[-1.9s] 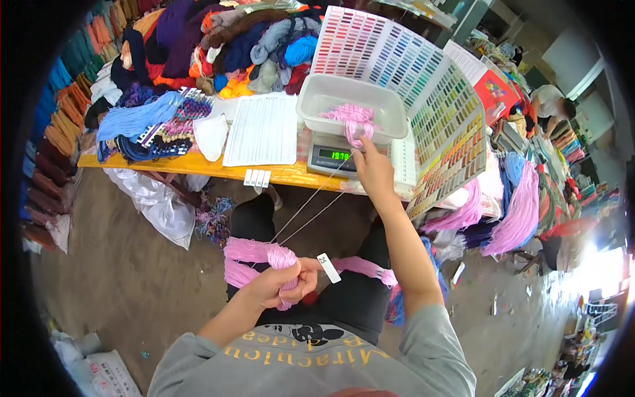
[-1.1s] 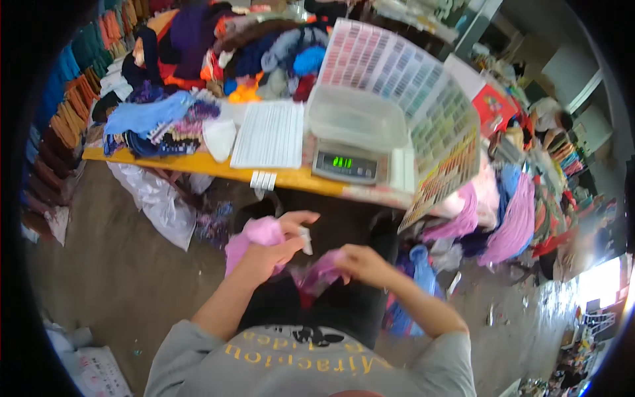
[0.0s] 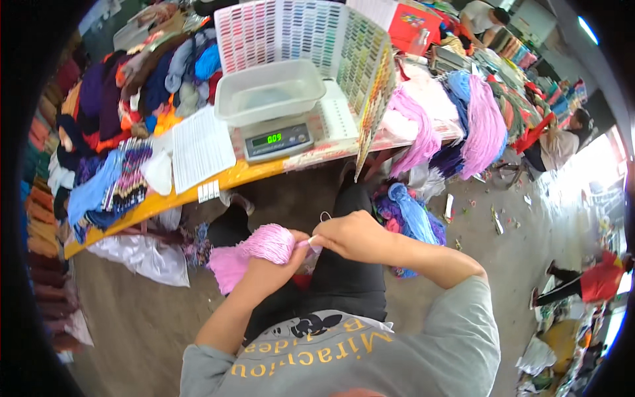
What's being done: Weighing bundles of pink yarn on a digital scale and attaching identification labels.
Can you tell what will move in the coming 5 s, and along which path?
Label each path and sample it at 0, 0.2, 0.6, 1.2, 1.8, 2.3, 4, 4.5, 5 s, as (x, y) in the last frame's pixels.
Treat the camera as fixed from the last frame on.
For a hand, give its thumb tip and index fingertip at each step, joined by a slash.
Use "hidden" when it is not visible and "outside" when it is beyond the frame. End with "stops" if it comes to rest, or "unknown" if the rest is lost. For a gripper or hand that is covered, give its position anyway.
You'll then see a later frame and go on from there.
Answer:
large pink yarn hank: (253, 253) (250, 254) (252, 257) (219, 252) (170, 253) (226, 275) (182, 335) (198, 320) (208, 301)
small pink yarn bundle: (311, 254) (311, 264) (319, 249) (340, 230) (324, 239) (347, 234) hidden hidden hidden
small pink yarn bundle: hidden hidden hidden hidden hidden hidden (389, 233) (274, 113) (265, 44)
left hand: (305, 246)/(307, 244) (306, 248)/(307, 250) (304, 246)/(304, 243) (204, 244)/(210, 232) (119, 234)/(127, 223) (249, 258)/(262, 254) (124, 351)/(121, 352) (161, 307)/(165, 304) (174, 301)/(178, 297)
right hand: (316, 244)/(322, 240) (318, 250)/(321, 245) (312, 243)/(313, 245) (391, 224)/(390, 230) (410, 243)/(415, 235) (277, 263)/(272, 260) (455, 178)/(452, 183) unknown

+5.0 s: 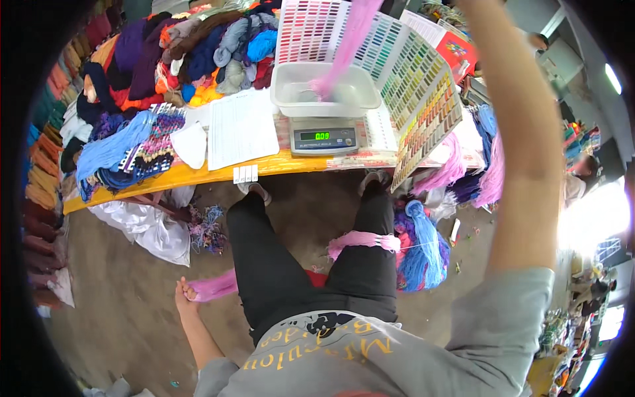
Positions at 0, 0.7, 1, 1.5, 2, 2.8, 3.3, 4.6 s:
large pink yarn hank: (212, 287) (247, 253) (260, 253) (264, 258) (254, 249) (238, 298) (234, 288) (263, 241)
small pink yarn bundle: (347, 48) (323, 98) stops
thin bunch of pink yarn strands: hidden hidden hidden hidden (303, 232) (341, 101) (363, 39) hidden
left hand: (176, 282)/(181, 279) (267, 235)/(281, 232) (293, 234)/(308, 230) (302, 233)/(318, 231) (276, 221)/(295, 216) (213, 327)/(224, 324) (212, 267)/(227, 266) (305, 216)/(322, 216)

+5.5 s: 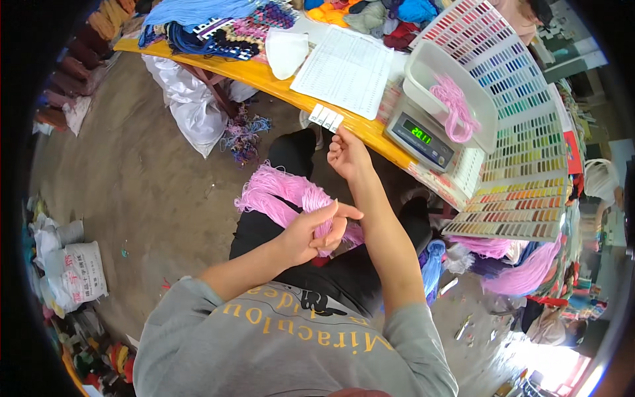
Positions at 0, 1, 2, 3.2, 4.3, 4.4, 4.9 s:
large pink yarn hank: (283, 195) (292, 189) (309, 213) (318, 221) (263, 169) (234, 153) (282, 211)
small pink yarn bundle: (454, 105) (454, 105) (360, 249) (371, 261) (366, 236) (368, 239) (398, 259)
white number label 26: (336, 123) (356, 185) (371, 261) hidden hidden hidden hidden
left hand: (331, 200)/(360, 214) (330, 175)/(337, 187) (365, 254)/(369, 247) (363, 262)/(365, 261) (236, 115)/(253, 115) (198, 109)/(212, 110) (318, 225)/(329, 228)
right hand: (340, 127)/(337, 133) (426, 175)/(446, 160) (364, 264)/(358, 271) (373, 264)/(367, 272) (425, 304)/(430, 304) (419, 294)/(423, 291) (324, 242)/(319, 239)

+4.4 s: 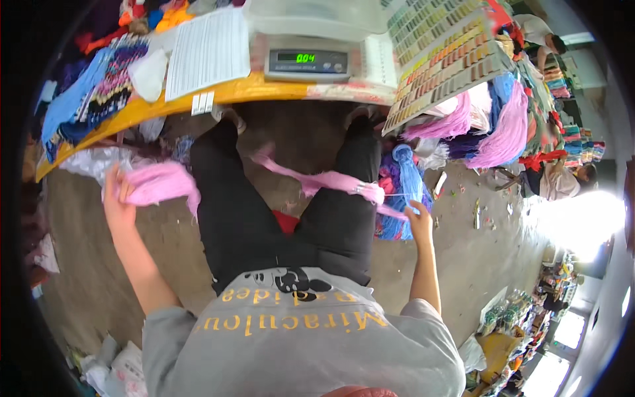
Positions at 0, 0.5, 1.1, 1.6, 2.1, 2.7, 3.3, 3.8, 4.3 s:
large pink yarn hank: (161, 185) (215, 206) (234, 197) (220, 206) (180, 197) (108, 257) (211, 204) (176, 223) (187, 201)
small pink yarn bundle: (327, 183) (351, 186) (351, 186) hidden hidden hidden hidden hidden hidden
small pink yarn bundle: hidden hidden hidden (297, 192) (346, 178) (425, 162) (391, 46) outside (321, 17)
left hand: (112, 172)/(123, 164) (252, 198)/(268, 195) (260, 194)/(274, 188) (232, 198)/(241, 220) (91, 210)/(94, 215) (100, 227)/(103, 217) (225, 198)/(233, 208) (154, 228)/(151, 232) (191, 183)/(207, 185)
right hand: (406, 208)/(410, 203) (267, 210)/(263, 211) (278, 208)/(276, 212) (346, 189)/(334, 202) (470, 173)/(468, 178) (535, 141)/(517, 149) unknown

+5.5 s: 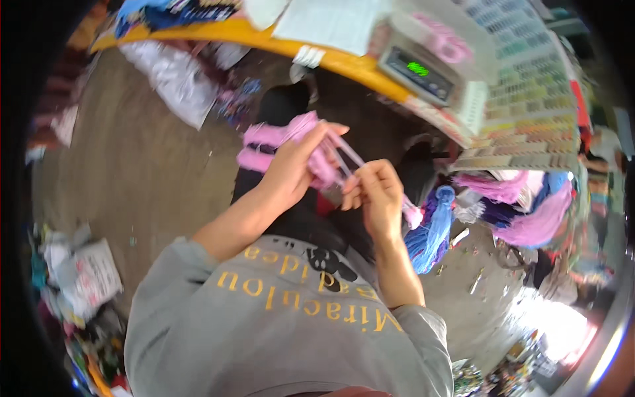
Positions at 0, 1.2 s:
large pink yarn hank: (283, 144) (263, 147)
left hand: (317, 127)/(338, 135) (294, 119)/(320, 121)

